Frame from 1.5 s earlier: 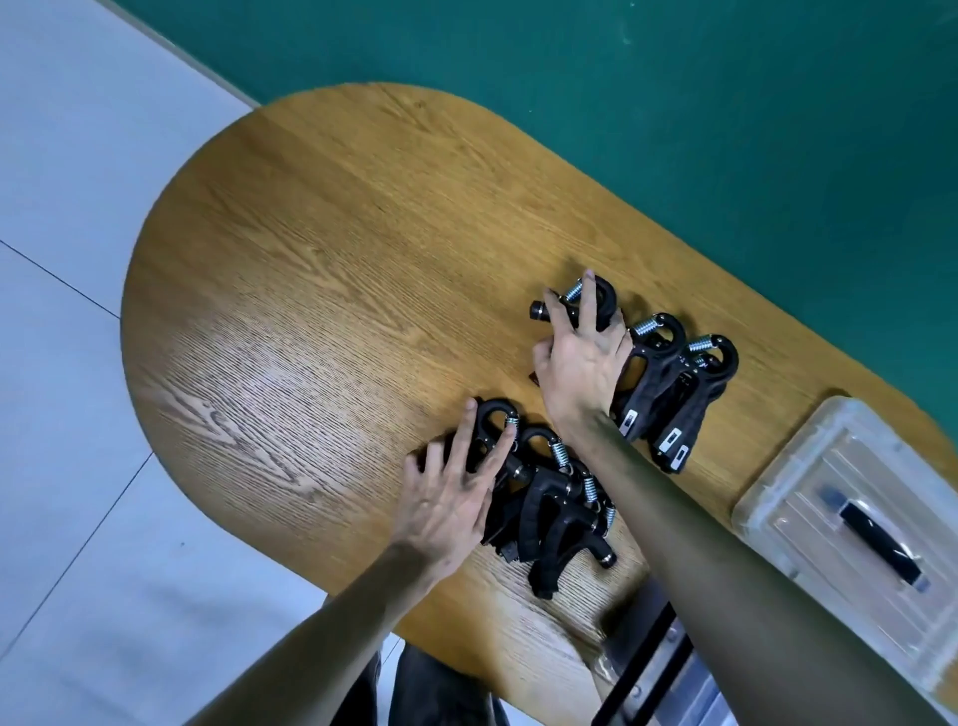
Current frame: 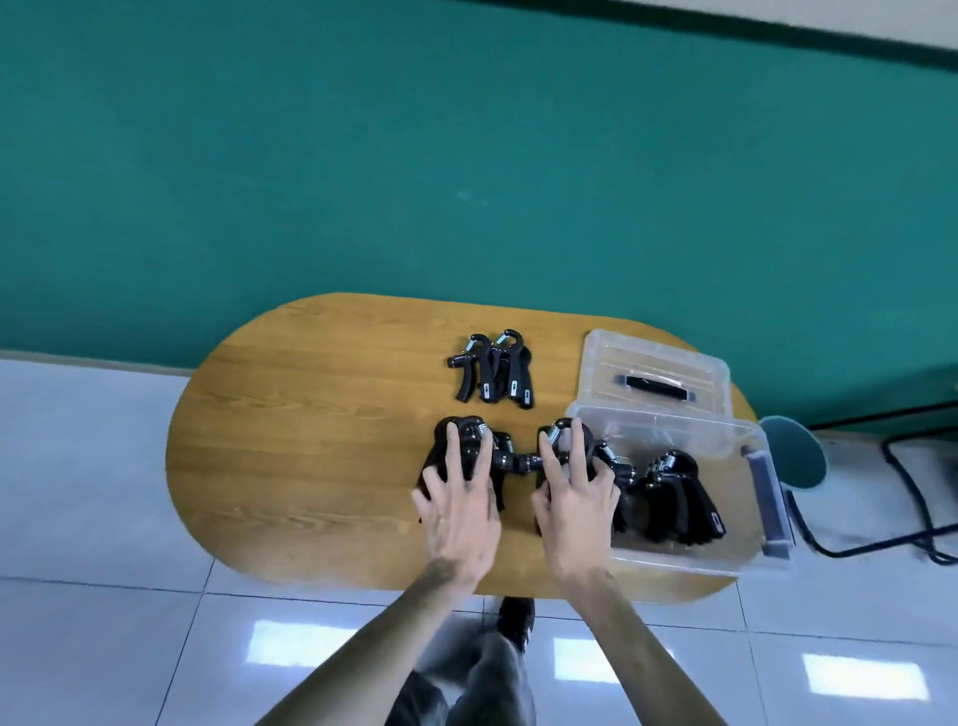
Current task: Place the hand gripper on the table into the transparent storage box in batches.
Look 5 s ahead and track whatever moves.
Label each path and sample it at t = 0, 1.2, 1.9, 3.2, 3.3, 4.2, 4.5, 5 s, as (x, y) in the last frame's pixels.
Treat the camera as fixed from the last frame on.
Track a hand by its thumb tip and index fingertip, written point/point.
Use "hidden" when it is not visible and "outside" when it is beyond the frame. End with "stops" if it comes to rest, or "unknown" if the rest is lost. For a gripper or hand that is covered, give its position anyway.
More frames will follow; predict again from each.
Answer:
black hand gripper: (561, 464) (673, 485) (672, 483) (684, 486) stops
black hand gripper: (469, 464) (604, 476) (596, 478) (610, 474) (610, 474) (610, 474) hidden hidden
left hand: (479, 494)/(480, 432) (631, 490)/(629, 437) (624, 486)/(625, 432) (484, 473)/(461, 430) (478, 474)/(455, 434) (469, 451)/(443, 421) (465, 448)/(442, 415) (461, 450)/(439, 413)
right hand: (551, 500)/(548, 442) (679, 497)/(672, 453) (672, 479)/(667, 453) (504, 467)/(510, 421) (500, 465)/(507, 422) (458, 391)/(464, 365) (442, 381)/(452, 343) (463, 387)/(452, 354)

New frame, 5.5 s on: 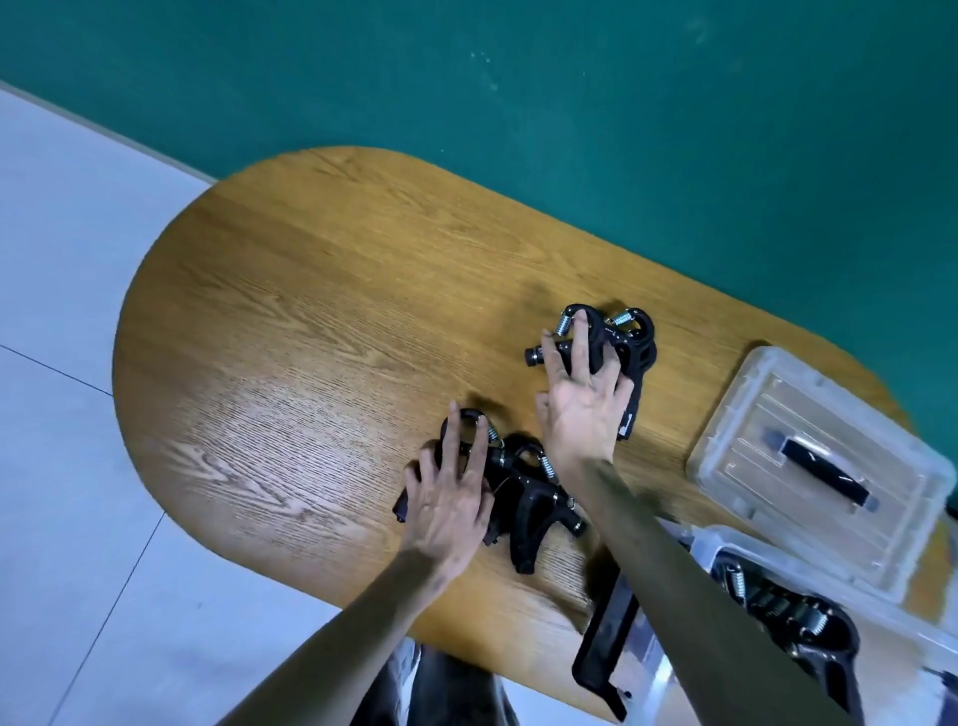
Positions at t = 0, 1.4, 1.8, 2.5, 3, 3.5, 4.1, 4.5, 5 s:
black hand gripper: (575, 361) outside outside (813, 661) (808, 654) (818, 661) stops
black hand gripper: (452, 466) (630, 718) (755, 715) (717, 629) stops
left hand: (486, 483)/(471, 415) outside/(711, 683) outside/(821, 680) (751, 656)/(765, 585) (750, 658)/(765, 586) (792, 680)/(784, 595) (635, 520)/(602, 451) (555, 510)/(533, 452) unknown
right hand: (557, 393)/(557, 328) outside outside (807, 703)/(838, 635) (808, 706)/(852, 635) (823, 681)/(845, 617) (678, 490)/(698, 432) (601, 374)/(630, 323) unknown

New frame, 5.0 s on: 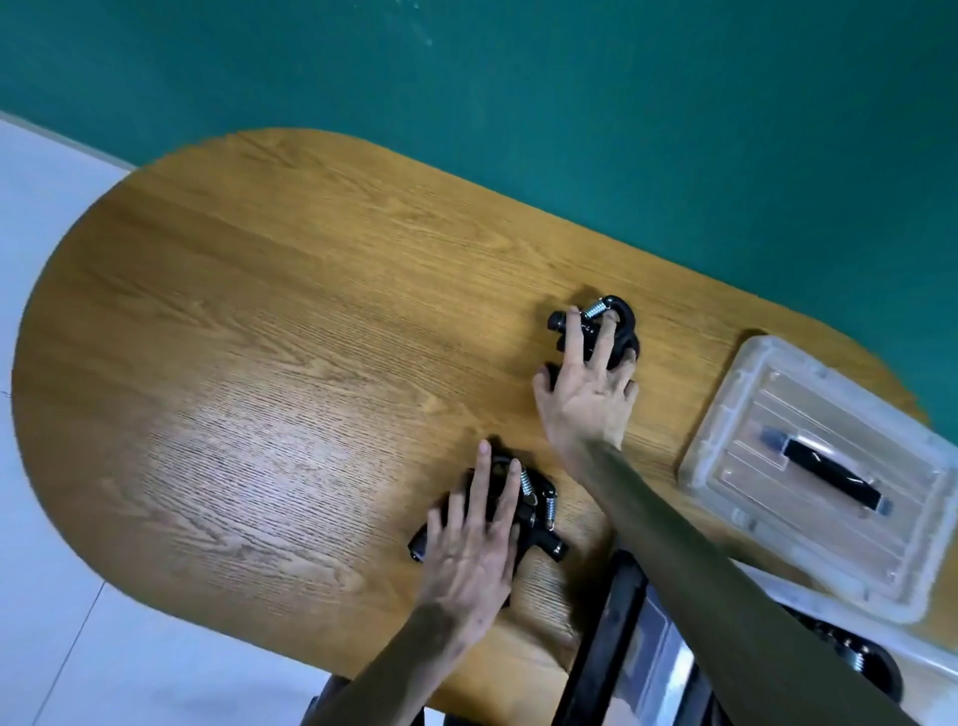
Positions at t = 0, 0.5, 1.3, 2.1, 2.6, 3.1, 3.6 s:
black hand gripper: (592, 354) (593, 352) (948, 563) outside outside outside outside
black hand gripper: (478, 514) (476, 509) (616, 543) (766, 723) (740, 691) (778, 716) outside

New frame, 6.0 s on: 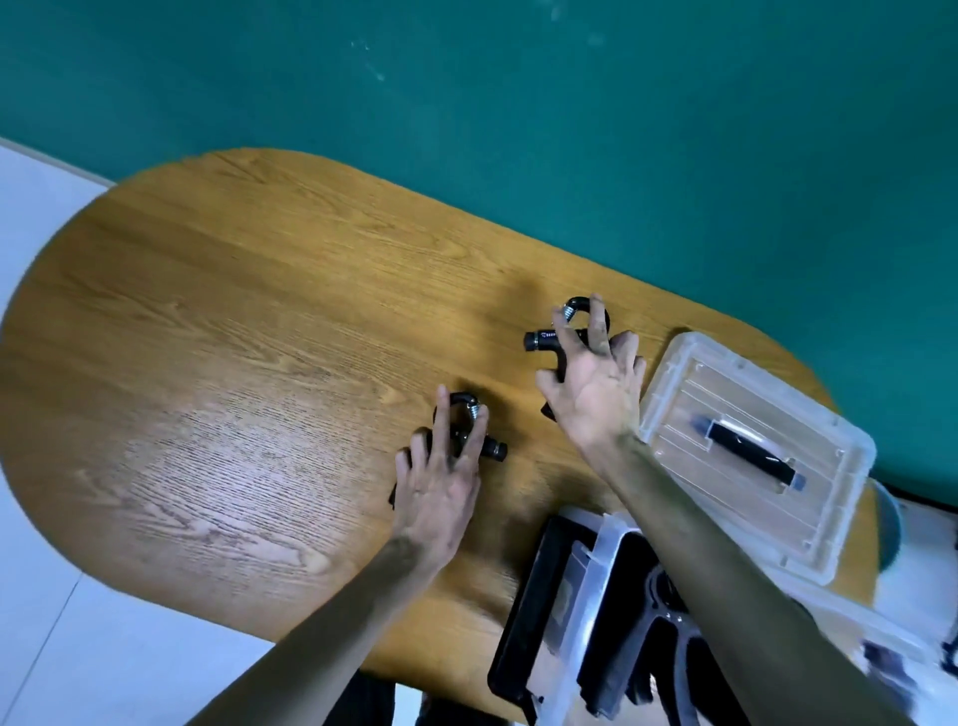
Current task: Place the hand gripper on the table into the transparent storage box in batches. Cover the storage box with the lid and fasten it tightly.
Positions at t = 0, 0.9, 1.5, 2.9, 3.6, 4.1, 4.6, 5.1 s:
black hand gripper: (576, 353) (831, 685) (775, 659) (766, 665) stops
black hand gripper: (449, 448) (652, 598) (633, 599) (636, 610) stops
left hand: (464, 469)/(476, 403) (714, 664)/(758, 591) (688, 659)/(712, 586) (769, 493)/(753, 406) (718, 423)/(709, 360) (710, 441)/(694, 382) (713, 456)/(701, 388) (726, 460)/(706, 381)
right hand: (547, 367)/(562, 306) outside/(862, 662) (768, 706)/(816, 633) outside (872, 496)/(894, 459) (795, 490)/(821, 455) (801, 488)/(829, 455) (794, 493)/(832, 458)

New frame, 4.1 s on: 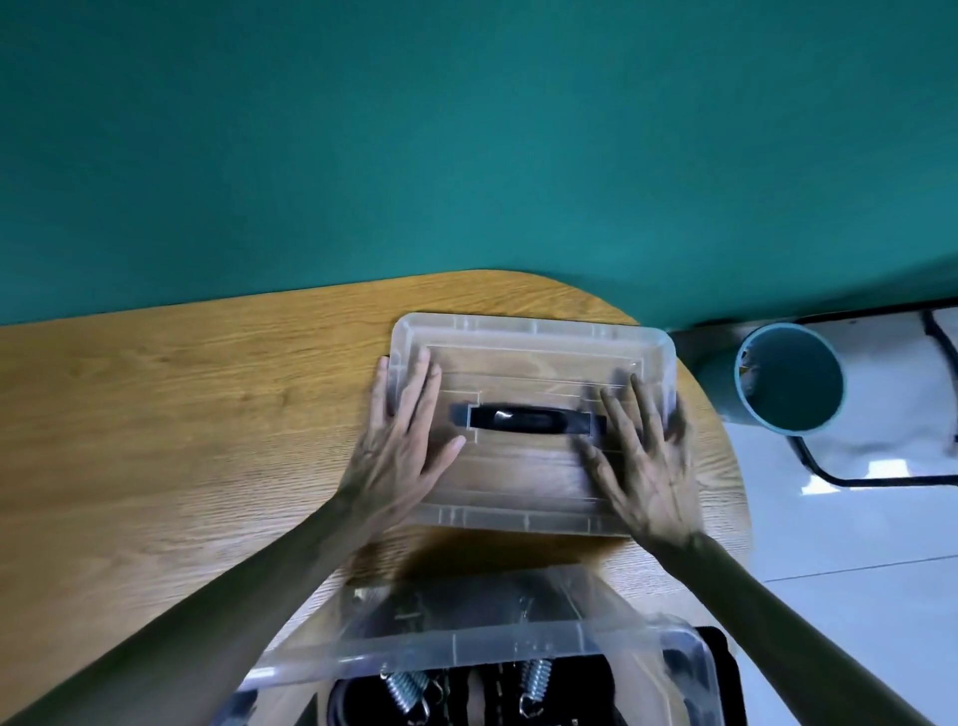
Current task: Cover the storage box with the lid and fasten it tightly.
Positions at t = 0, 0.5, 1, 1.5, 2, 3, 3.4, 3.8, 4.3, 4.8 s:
clear lid with black handle: (528, 419) (527, 419) (523, 418) (523, 406) (539, 367) outside outside outside outside outside
left hand: (465, 437)/(434, 370) (474, 453)/(442, 375) (485, 453)/(442, 364) (487, 440)/(441, 349) (494, 400)/(427, 280) outside/(226, 666) outside outside outside/(278, 697) outside
right hand: (591, 441)/(611, 382) (593, 438)/(614, 380) (588, 446)/(614, 384) (593, 430)/(608, 377) (632, 397)/(655, 337) outside/(629, 700) outside outside outside/(673, 668) outside/(661, 684)

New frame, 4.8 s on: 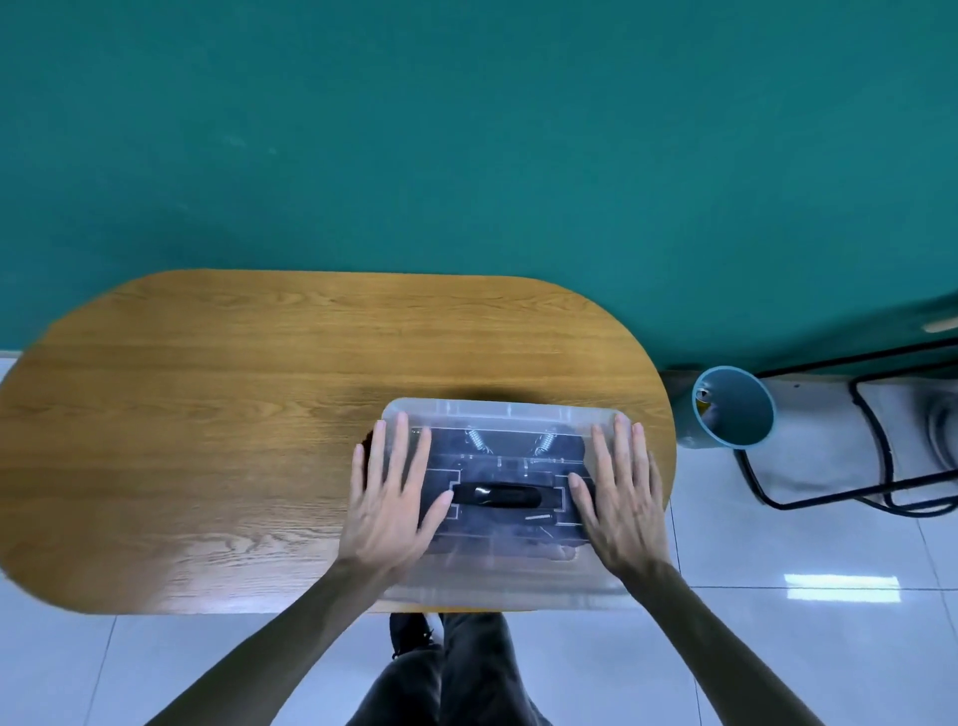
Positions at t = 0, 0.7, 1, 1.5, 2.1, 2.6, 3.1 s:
left hand: (445, 487)/(419, 431) (439, 501)/(403, 442) (438, 501)/(403, 443) (433, 497)/(350, 449) (462, 516)/(411, 446) (467, 512)/(416, 441) (468, 509)/(421, 440)
right hand: (580, 473)/(605, 430) (606, 505)/(643, 460) (604, 509)/(640, 462) (608, 513)/(634, 467) (565, 517)/(621, 465) (553, 509)/(619, 460) (548, 523)/(603, 470)

